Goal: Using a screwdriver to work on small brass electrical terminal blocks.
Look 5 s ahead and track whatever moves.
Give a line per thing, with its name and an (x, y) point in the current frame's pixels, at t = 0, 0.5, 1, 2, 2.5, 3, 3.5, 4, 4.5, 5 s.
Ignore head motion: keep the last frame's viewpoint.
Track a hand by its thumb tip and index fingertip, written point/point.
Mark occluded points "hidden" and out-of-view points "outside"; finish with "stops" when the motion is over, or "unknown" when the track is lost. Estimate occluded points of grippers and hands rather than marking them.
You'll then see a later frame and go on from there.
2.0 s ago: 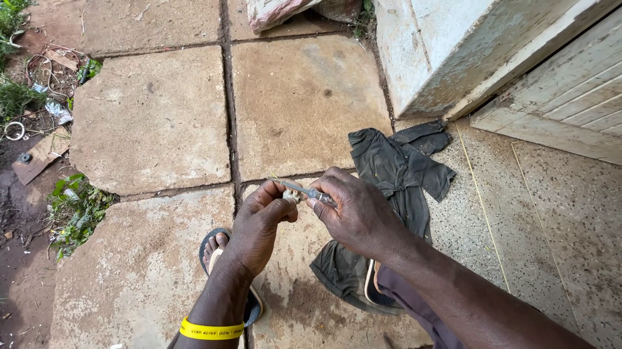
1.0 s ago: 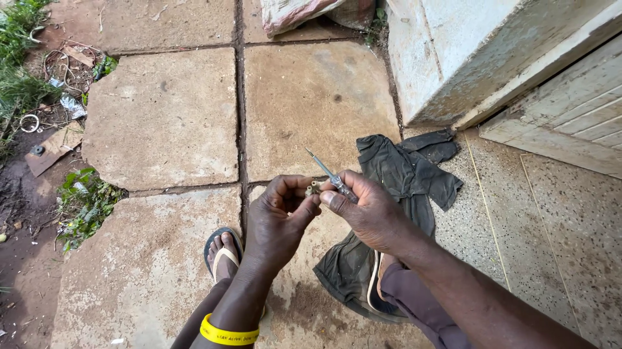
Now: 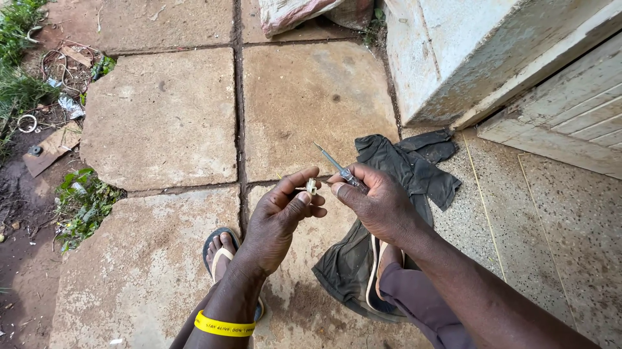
clear-handled tester screwdriver: (343, 172) (343, 170) (348, 171) (321, 189) (322, 188) (326, 181) (332, 178) (341, 171) (323, 186) (334, 177)
small white and brass terminal block: (311, 187) (299, 184) (298, 185) (302, 187) (302, 188) (302, 188) (306, 190) (309, 193) (303, 193) (310, 196)
short brown wire piece: (327, 183) (326, 182) (328, 182) hidden hidden (315, 191) (318, 192) (323, 196) hidden hidden
left hand: (309, 194)/(316, 170) (293, 190)/(305, 171) (291, 191)/(301, 172) (298, 194)/(303, 175) (302, 195)/(304, 178) (304, 196)/(307, 179) (309, 199)/(310, 182) (312, 203)/(313, 184) (306, 197)/(307, 187) (313, 203)/(314, 189)
right hand: (336, 187)/(334, 186) (336, 189)/(342, 183) (340, 189)/(340, 185) (330, 204)/(329, 189) (327, 202)/(332, 188) (324, 197)/(332, 186) (327, 192)/(342, 196) (336, 191)/(337, 209) (319, 201)/(325, 189) (326, 194)/(331, 199)

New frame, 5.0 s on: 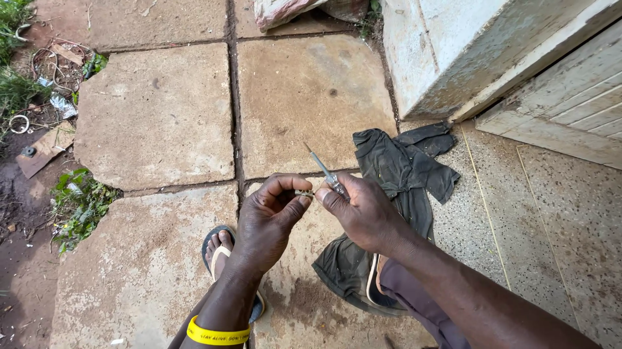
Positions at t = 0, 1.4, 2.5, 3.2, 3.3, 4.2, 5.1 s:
clear-handled tester screwdriver: (328, 174) (323, 179) (321, 201) (333, 176) (339, 175) (330, 177) (332, 175)
small white and brass terminal block: (303, 194) (304, 197) (302, 194) (294, 192) (290, 189) (301, 203) (297, 198)
left hand: (307, 201)/(308, 187) (307, 206)/(308, 195) (302, 199)/(311, 197) (298, 202)/(302, 188) (293, 198)/(297, 186) (301, 213)/(308, 201) (299, 209)/(308, 196)
right hand: (320, 192)/(325, 196) (318, 195)/(324, 202) (318, 205)/(323, 199) (326, 195)/(313, 200) (327, 189)/(326, 178) (321, 203)/(318, 217) (316, 202)/(313, 215)

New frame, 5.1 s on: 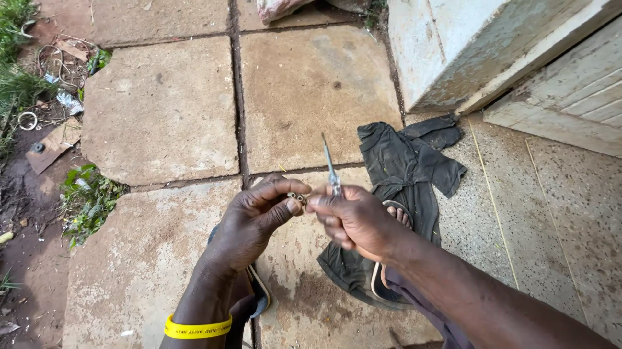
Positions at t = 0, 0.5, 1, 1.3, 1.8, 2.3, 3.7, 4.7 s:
clear-handled tester screwdriver: (332, 173) (338, 147) (339, 175) (329, 186) (326, 183) stops
small white and brass terminal block: (296, 197) (270, 176) (269, 184) (270, 184) (276, 184) (280, 181) (275, 179) (273, 177)
short brown wire piece: hidden (283, 200) (263, 220) (264, 218) (277, 221) (287, 220) (282, 220) (280, 218)
left hand: (299, 207)/(308, 194) (263, 181)/(282, 163) (261, 183)/(274, 174) (263, 183)/(275, 173) (268, 183)/(278, 175) (277, 183)/(285, 173) (276, 183)/(282, 172) (274, 180)/(280, 170)
right hand: (317, 200)/(314, 214) (337, 170)/(347, 159) (355, 176)/(350, 169) (341, 191)/(340, 178) (335, 189)/(337, 177) (333, 184)/(339, 172) (342, 175)/(339, 175) (334, 184)/(328, 168)

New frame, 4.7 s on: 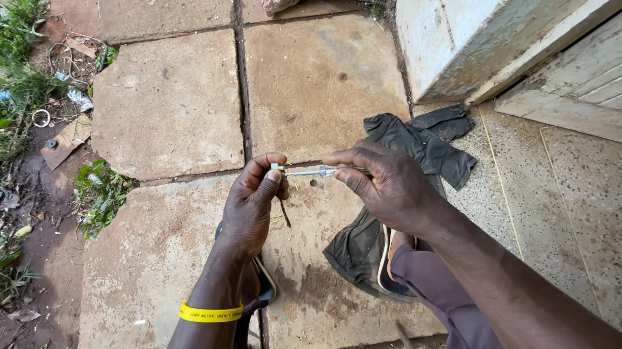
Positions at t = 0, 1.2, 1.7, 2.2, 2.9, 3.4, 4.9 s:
clear-handled tester screwdriver: (326, 172) (305, 198) (314, 188) (311, 182) (327, 156) (340, 149) (317, 180)
small white and brass terminal block: (277, 169) (287, 171) (292, 176) (292, 184) (299, 177) (279, 169) (272, 167)
short brown wire piece: (284, 210) (301, 177) hidden hidden hidden (296, 202) hidden
left hand: (278, 172)/(284, 162) (288, 176)/(295, 165) (294, 184)/(299, 171) (294, 185)/(302, 175) (300, 186)/(309, 174) (275, 174)/(290, 149) (269, 177)/(279, 150)
right hand: (337, 176)/(332, 160) (308, 183)/(312, 176) (310, 182)/(320, 183) (308, 198)/(320, 184) (322, 176)/(315, 180) (333, 170)/(338, 157) (329, 191)/(326, 174)

